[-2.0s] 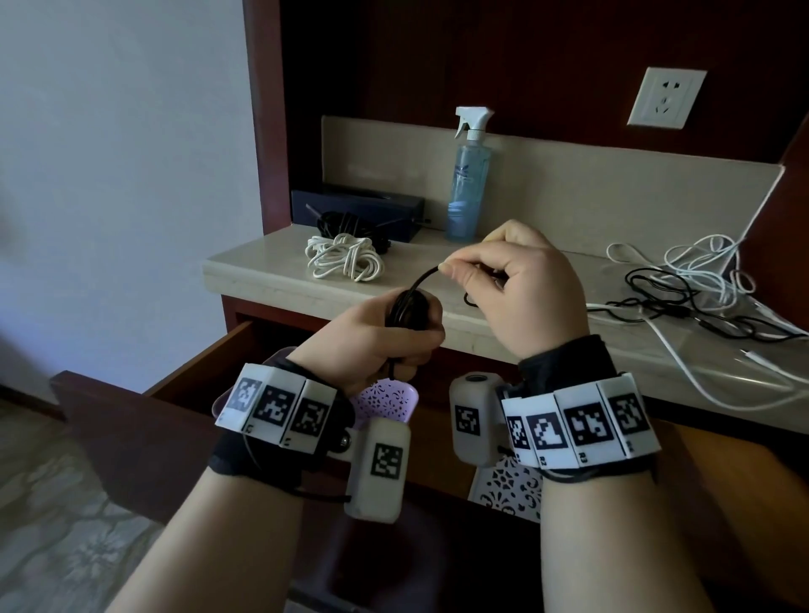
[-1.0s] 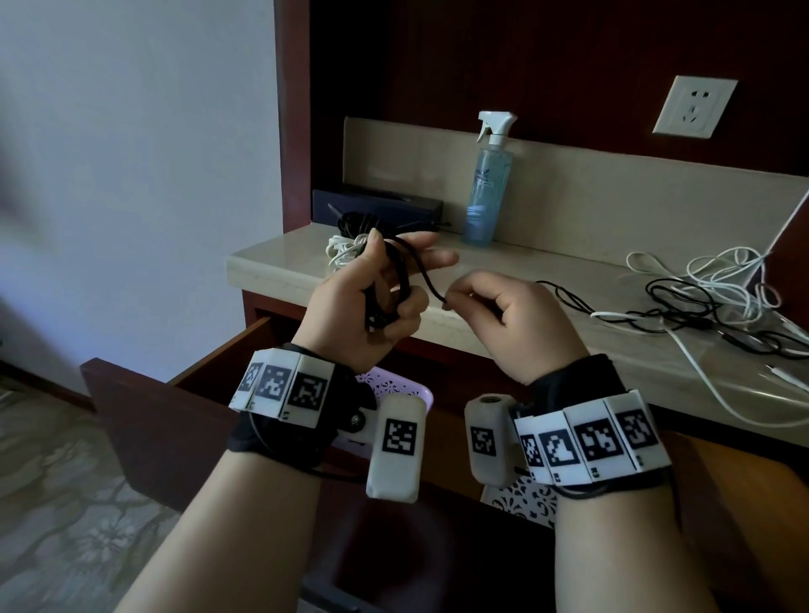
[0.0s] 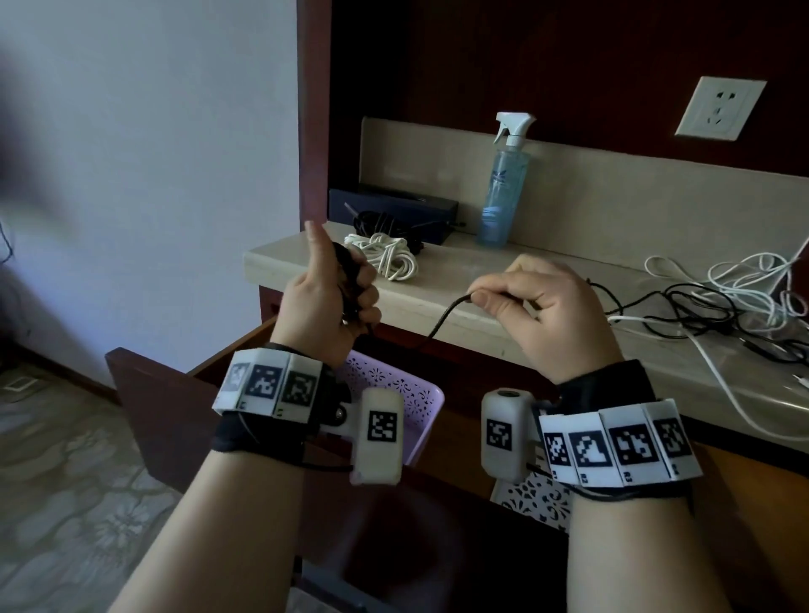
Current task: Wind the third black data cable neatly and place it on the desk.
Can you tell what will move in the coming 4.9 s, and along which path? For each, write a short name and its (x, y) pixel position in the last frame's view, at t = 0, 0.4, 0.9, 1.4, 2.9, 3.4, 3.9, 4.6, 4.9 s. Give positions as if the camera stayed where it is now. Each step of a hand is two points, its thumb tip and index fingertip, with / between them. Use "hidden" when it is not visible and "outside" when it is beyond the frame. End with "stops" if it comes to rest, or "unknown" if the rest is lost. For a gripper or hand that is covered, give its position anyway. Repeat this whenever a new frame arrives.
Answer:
black data cable: (349, 283) (432, 319) (420, 309) (382, 276) (436, 323) (384, 283) (394, 279) (345, 274) (373, 281)
left hand: (311, 216)/(361, 259) (437, 242)/(468, 327) (439, 299)/(454, 314) (372, 234)/(418, 238) (465, 344)/(463, 347) (432, 288)/(418, 312) (391, 230)/(449, 243) (345, 235)/(362, 263) (383, 231)/(387, 273)
right hand: (475, 285)/(462, 285) (459, 239)/(451, 239) (466, 246)/(467, 251) (451, 308)/(443, 309) (450, 280)/(479, 273) (521, 267)/(513, 283) (466, 289)/(460, 308) (526, 284)/(516, 298) (547, 262)/(532, 264)

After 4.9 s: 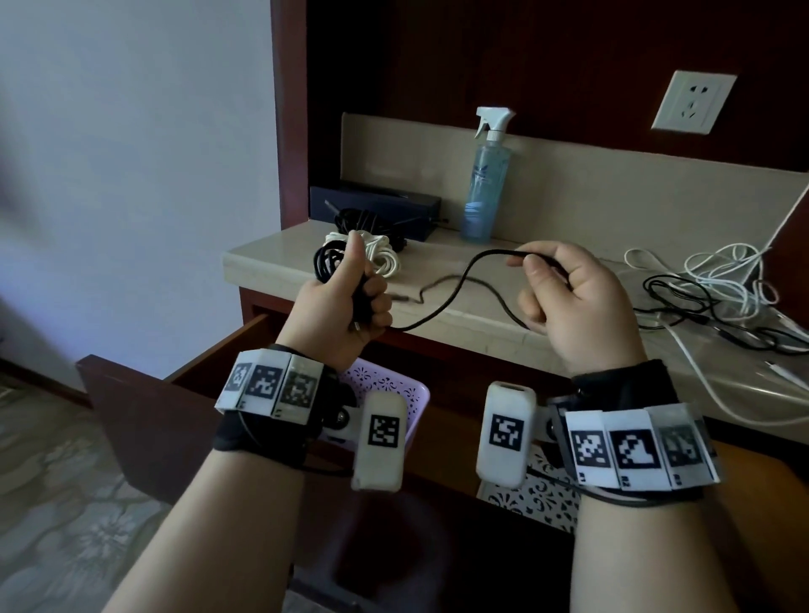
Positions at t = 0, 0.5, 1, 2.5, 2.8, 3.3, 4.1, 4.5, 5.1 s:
black data cable: (351, 281) (420, 318) (428, 301) (390, 295) (427, 320) (438, 315) (454, 308) (451, 332) (463, 292)
left hand: (360, 230)/(366, 272) (454, 281)/(431, 335) (460, 307)/(448, 334) (405, 251)/(411, 292) (422, 242)/(461, 328) (451, 375)/(443, 357) (442, 366)/(427, 334) (497, 329)/(462, 349) (464, 305)/(467, 318)
right hand: (525, 257)/(510, 259) (493, 225)/(476, 215) (479, 206)/(465, 210) (422, 303)/(416, 300) (444, 288)/(440, 288) (444, 296)/(433, 283) (452, 330)/(425, 263) (487, 291)/(475, 310) (477, 278)/(470, 261)

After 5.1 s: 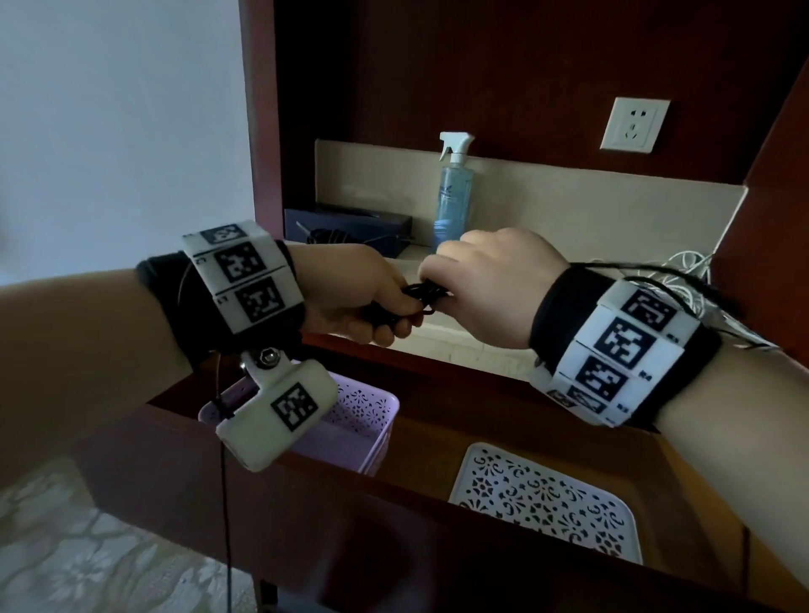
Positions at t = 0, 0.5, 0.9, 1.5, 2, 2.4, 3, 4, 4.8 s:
black data cable: (411, 301) (423, 316) (411, 336) (406, 250) (446, 292) (439, 230) (452, 309) (432, 263) (444, 261)
left hand: (413, 313)/(416, 325) (432, 322)/(415, 342) (393, 349)/(381, 359) (396, 263)/(383, 261) (419, 312)/(419, 291) (414, 253)/(406, 233) (439, 313)/(436, 301) (414, 264)/(407, 271) (431, 271)/(455, 260)
right hand: (421, 288)/(418, 273) (429, 309)/(445, 311) (443, 264)/(458, 281) (411, 305)/(420, 309) (434, 259)/(437, 270) (440, 253)/(445, 281) (437, 294)/(449, 282) (434, 283)/(443, 279) (480, 261)/(488, 216)

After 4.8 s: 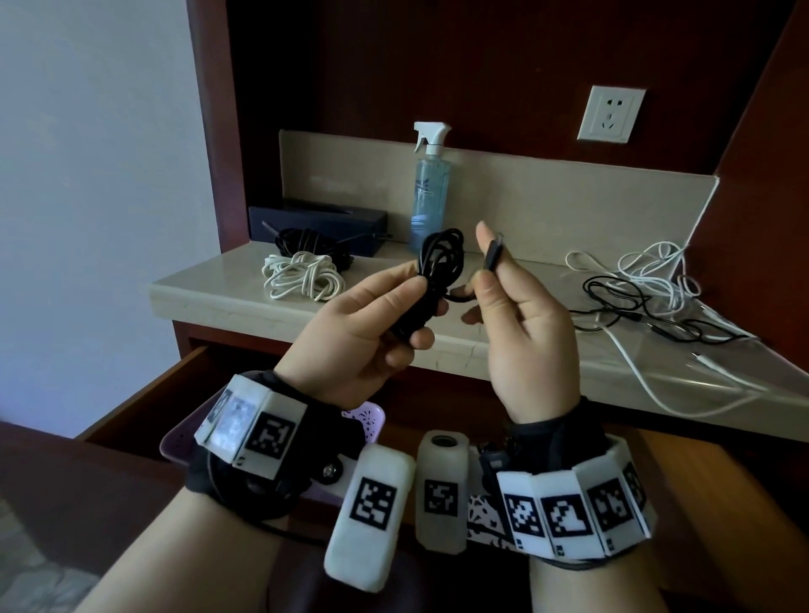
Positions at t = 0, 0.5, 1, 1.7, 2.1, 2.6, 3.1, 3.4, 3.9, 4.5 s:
black data cable: (435, 272) (438, 281) (448, 276) (446, 282) (448, 281) (433, 274) (422, 268) (428, 282) (432, 297) (446, 295)
left hand: (421, 283)/(446, 269) (419, 285)/(445, 284) (427, 284)/(455, 269) (425, 293)/(450, 268) (437, 298)/(453, 266) (417, 287)/(437, 255) (401, 284)/(432, 266) (412, 292)/(446, 244) (421, 308)/(397, 280) (448, 308)/(424, 302)
right hand: (476, 271)/(484, 220) (476, 288)/(500, 262) (480, 285)/(478, 295) (481, 295)/(473, 301) (490, 287)/(481, 293) (472, 278)/(464, 290) (452, 273)/(442, 258) (446, 278)/(436, 275) (440, 260)/(422, 279) (424, 240)/(435, 246)

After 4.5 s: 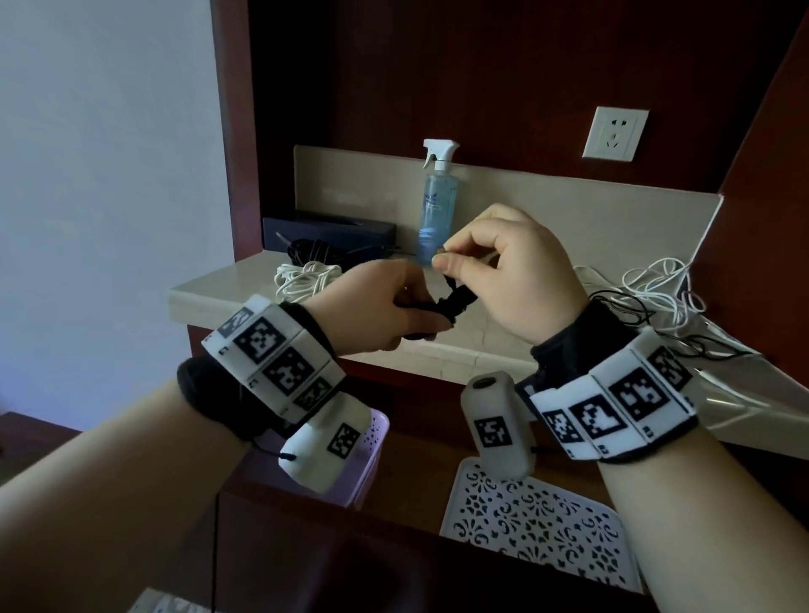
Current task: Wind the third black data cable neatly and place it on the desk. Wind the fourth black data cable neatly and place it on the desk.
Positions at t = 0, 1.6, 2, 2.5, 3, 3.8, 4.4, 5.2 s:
black data cable: (450, 305) (382, 274) (390, 281) stops
black data cable: (632, 316) (632, 316) (632, 316) (632, 316) (649, 314) (651, 286) (500, 224) (467, 273)
left hand: (452, 317)/(429, 311) (378, 257)/(376, 259) (415, 239)/(417, 243) (564, 297)/(564, 298) (622, 295)/(614, 300) (592, 235)/(568, 235) (432, 230)/(423, 240) (440, 310)/(459, 283)
right hand: (430, 253)/(440, 259) (402, 280)/(408, 282) (456, 260)/(460, 265) (691, 325)/(684, 320) (700, 361)/(696, 355) (599, 223)/(600, 221) (583, 239)/(565, 250) (550, 289)/(544, 295)

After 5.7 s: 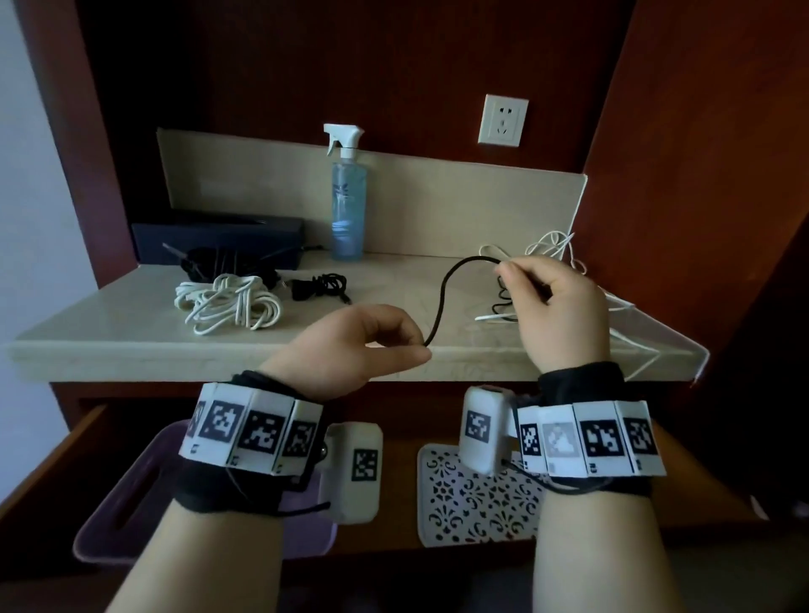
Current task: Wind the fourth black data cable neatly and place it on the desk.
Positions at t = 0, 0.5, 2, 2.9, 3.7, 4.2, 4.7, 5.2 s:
black data cable: (446, 281) (438, 303) (470, 278) (508, 195) (482, 186) (397, 226) (352, 269) (333, 247)
loose white data cable: (496, 317) (496, 317) (496, 317) (499, 381) (493, 402) stops
left hand: (427, 347)/(421, 358) (417, 235)/(434, 260) (474, 288)/(501, 313) (435, 186)/(473, 199) (406, 173)/(414, 191) (392, 218)/(384, 234) (363, 233)/(393, 258) (294, 190)/(349, 211)
right hand: (506, 264)/(495, 264) (483, 323)/(459, 327) (512, 268)/(496, 257) (513, 266)/(521, 286) (506, 219)/(507, 231) (417, 215)/(425, 243) (392, 223)/(396, 249) (398, 276)/(392, 278)

